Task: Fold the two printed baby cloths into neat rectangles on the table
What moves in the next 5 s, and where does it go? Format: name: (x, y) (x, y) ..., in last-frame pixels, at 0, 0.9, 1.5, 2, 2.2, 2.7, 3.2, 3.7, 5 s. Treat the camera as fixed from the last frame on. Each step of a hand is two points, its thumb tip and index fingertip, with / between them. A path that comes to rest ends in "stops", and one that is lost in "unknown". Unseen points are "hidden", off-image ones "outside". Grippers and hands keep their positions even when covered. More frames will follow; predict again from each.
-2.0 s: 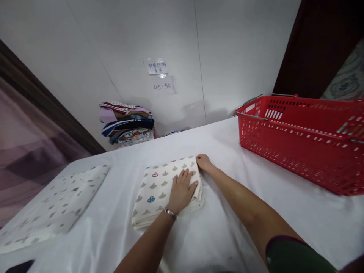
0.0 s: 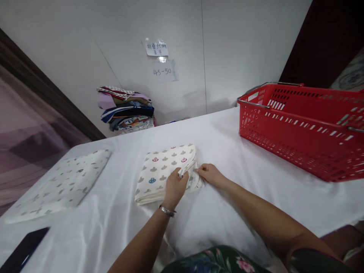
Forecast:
cream cloth with mushroom print: (167, 173) (168, 174) (168, 174) (168, 174) (168, 174) (170, 174) (167, 178) (163, 179) (191, 170)
left hand: (186, 173)/(185, 175) (196, 184)/(196, 180) (192, 192)/(193, 181) (160, 189)/(155, 178) (155, 188)/(152, 179) (147, 172)/(149, 174) (146, 177)/(150, 178) (146, 179)/(150, 176) (162, 187)/(167, 183)
right hand: (197, 171)/(201, 175) (205, 162)/(203, 162) (197, 179)/(195, 180) (198, 181)/(193, 178) (197, 181)/(194, 180) (195, 163)/(203, 153) (188, 164)/(191, 168) (187, 163)/(184, 166) (209, 154)/(212, 144)

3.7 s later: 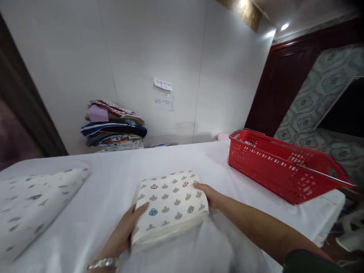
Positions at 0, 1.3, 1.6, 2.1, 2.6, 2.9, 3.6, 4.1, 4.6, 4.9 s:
cream cloth with mushroom print: (169, 205) (192, 196) (187, 199) (190, 197) (191, 197) (190, 197) (186, 198) (186, 198) (190, 199) (191, 198)
left hand: (151, 204)/(150, 202) (171, 213)/(171, 211) (170, 212)/(170, 211) (153, 203)/(151, 196) (153, 192)/(157, 187) (152, 192)/(155, 186) (185, 209)/(181, 192) (184, 209)/(181, 196) (176, 209)/(170, 198) (167, 207)/(156, 201)
right hand: (194, 186)/(188, 190) (209, 180)/(210, 170) (189, 190)/(185, 179) (176, 207)/(173, 193) (176, 207)/(172, 195) unknown

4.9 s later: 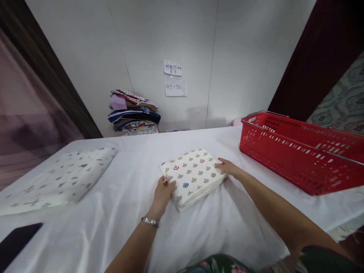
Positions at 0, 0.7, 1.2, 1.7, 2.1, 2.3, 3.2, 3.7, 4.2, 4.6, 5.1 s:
cream cloth with mushroom print: (193, 176) (194, 178) (190, 176) (182, 179) (192, 179) (198, 177) (303, 112) (296, 123) (282, 152) (282, 152) hidden
left hand: (174, 181)/(165, 176) (176, 180)/(175, 179) (177, 178)/(171, 175) (185, 181)/(178, 175) (195, 181)/(188, 173) (201, 182)/(189, 171) (197, 194)/(195, 191) unknown
right hand: (215, 164)/(218, 159) (211, 159)/(208, 165) (208, 161)/(203, 151) (188, 189)/(183, 173) (192, 201)/(193, 172) (199, 192)/(197, 170) (309, 111)/(315, 98) (304, 127)/(306, 115) (287, 118)/(284, 118) (199, 187)/(195, 191) (189, 197)/(188, 197)

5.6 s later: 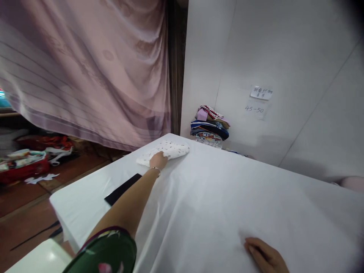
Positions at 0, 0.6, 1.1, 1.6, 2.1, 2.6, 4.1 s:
white cloth with small gray print: (164, 152) (273, 239) hidden (296, 268) outside outside (267, 258)
left hand: (166, 158)/(166, 156) (242, 237)/(242, 230) (224, 201)/(219, 196) outside (295, 264)/(276, 255) (255, 205)/(251, 211) (217, 200)/(216, 212)
right hand: (249, 250)/(245, 246) (290, 231)/(279, 220) (284, 241)/(267, 225) (312, 234)/(275, 225) (294, 234)/(266, 225) (325, 237)/(311, 230) (256, 201)/(255, 209)

